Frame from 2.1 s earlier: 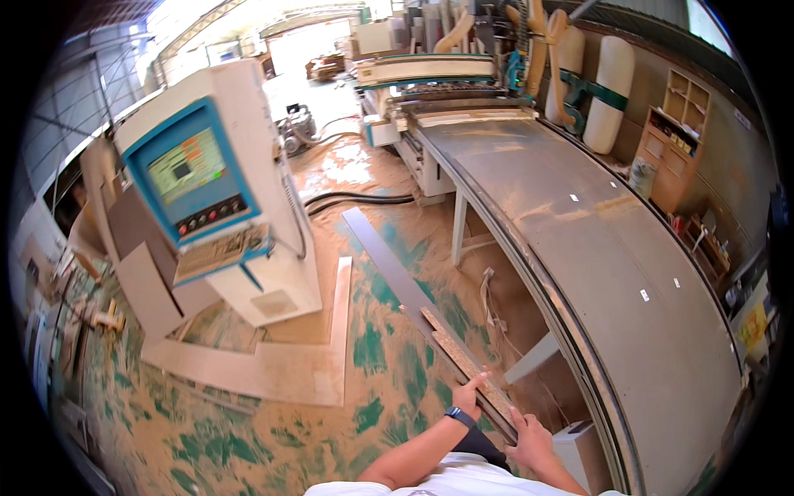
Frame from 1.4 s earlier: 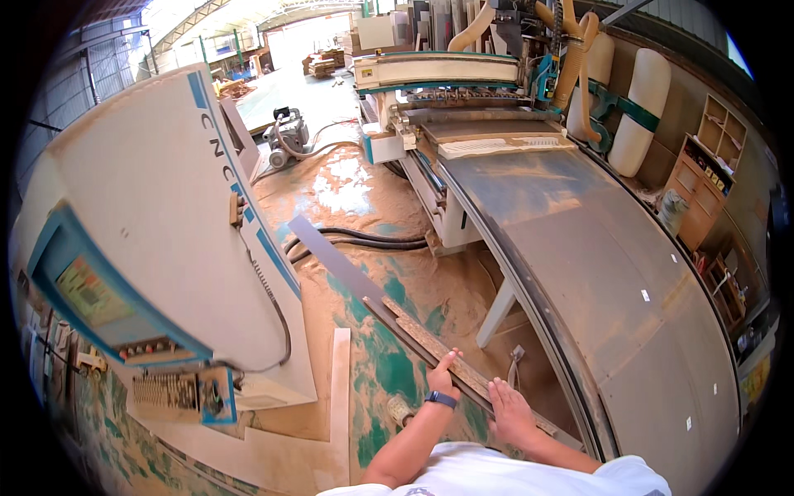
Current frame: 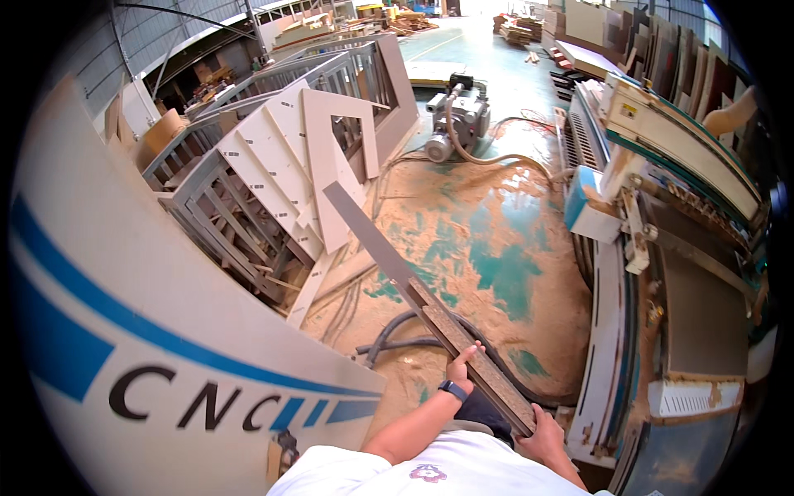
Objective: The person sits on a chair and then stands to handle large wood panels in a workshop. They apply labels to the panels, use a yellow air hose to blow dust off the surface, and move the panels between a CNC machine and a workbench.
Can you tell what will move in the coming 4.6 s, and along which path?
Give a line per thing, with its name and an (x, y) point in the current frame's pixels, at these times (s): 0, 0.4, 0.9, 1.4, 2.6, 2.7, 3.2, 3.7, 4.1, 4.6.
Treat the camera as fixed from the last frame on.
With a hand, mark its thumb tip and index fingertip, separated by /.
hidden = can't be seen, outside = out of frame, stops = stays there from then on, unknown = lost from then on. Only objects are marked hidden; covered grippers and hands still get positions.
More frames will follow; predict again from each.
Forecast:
bundle of long wood strips: (434, 317) (391, 229) (228, 104) hidden hidden hidden hidden hidden hidden hidden
left hand: (474, 348)/(477, 342) (425, 245)/(421, 249) (353, 241)/(353, 243) (385, 371)/(382, 373) (540, 435)/(544, 431) (536, 464)/(540, 463) outside outside unknown
right hand: (518, 439)/(536, 407) (488, 315)/(493, 287) (248, 112)/(252, 82) (359, 258)/(348, 254) (398, 339)/(394, 340) (395, 354)/(391, 354) (367, 495)/(361, 493) outside outside unknown

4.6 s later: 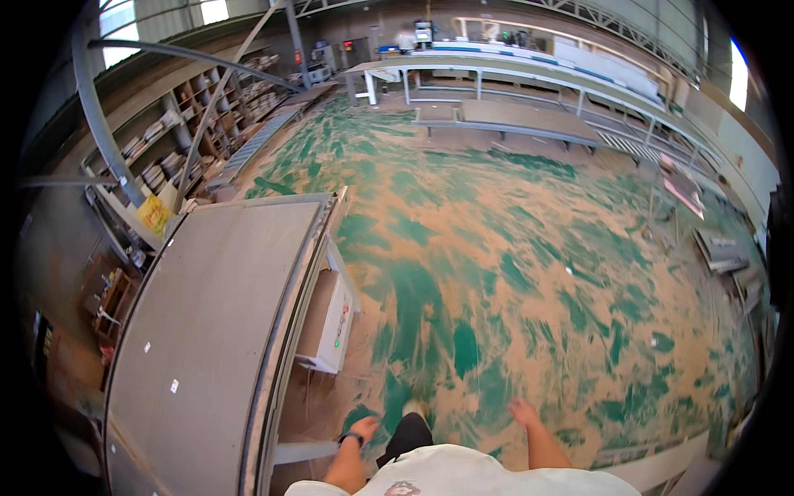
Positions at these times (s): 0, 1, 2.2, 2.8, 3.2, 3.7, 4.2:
large gray-brown wood panel with white label: (233, 298) (233, 298) (233, 298) (233, 298) (251, 301) (261, 273) (300, 224)
left hand: (376, 426)/(375, 423) (391, 207)/(391, 207) (305, 204)/(303, 208) (326, 234)/(340, 235) (324, 237)/(343, 239) (330, 210)/(344, 218) (337, 216)/(340, 226)
right hand: (511, 408)/(513, 404) (499, 230)/(502, 233) (349, 151)/(348, 152) (273, 208)/(273, 215) (284, 226)/(291, 231) (290, 207)/(293, 210) (328, 159)/(330, 164)

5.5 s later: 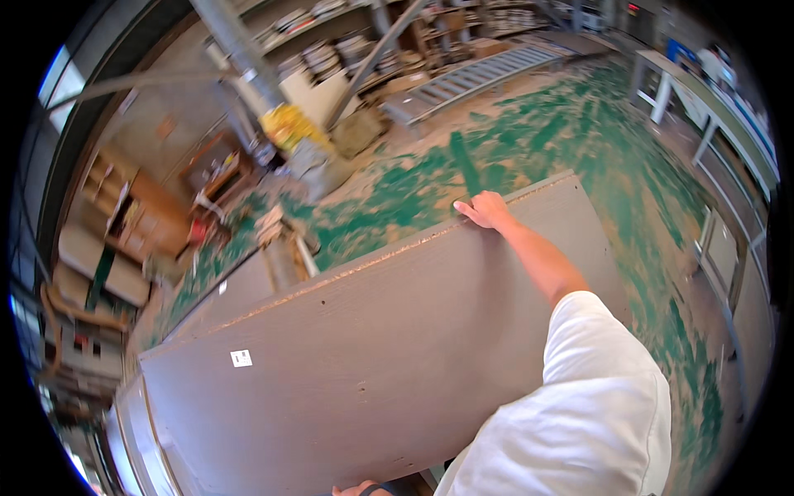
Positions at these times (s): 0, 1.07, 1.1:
large gray-brown wood panel with white label: (378, 366) (566, 100) (569, 96)
left hand: (314, 475)/(319, 466) (474, 110)/(482, 115) (479, 104)/(487, 109)
right hand: (459, 205)/(477, 215) (657, 125)/(658, 139) (660, 125)/(660, 138)

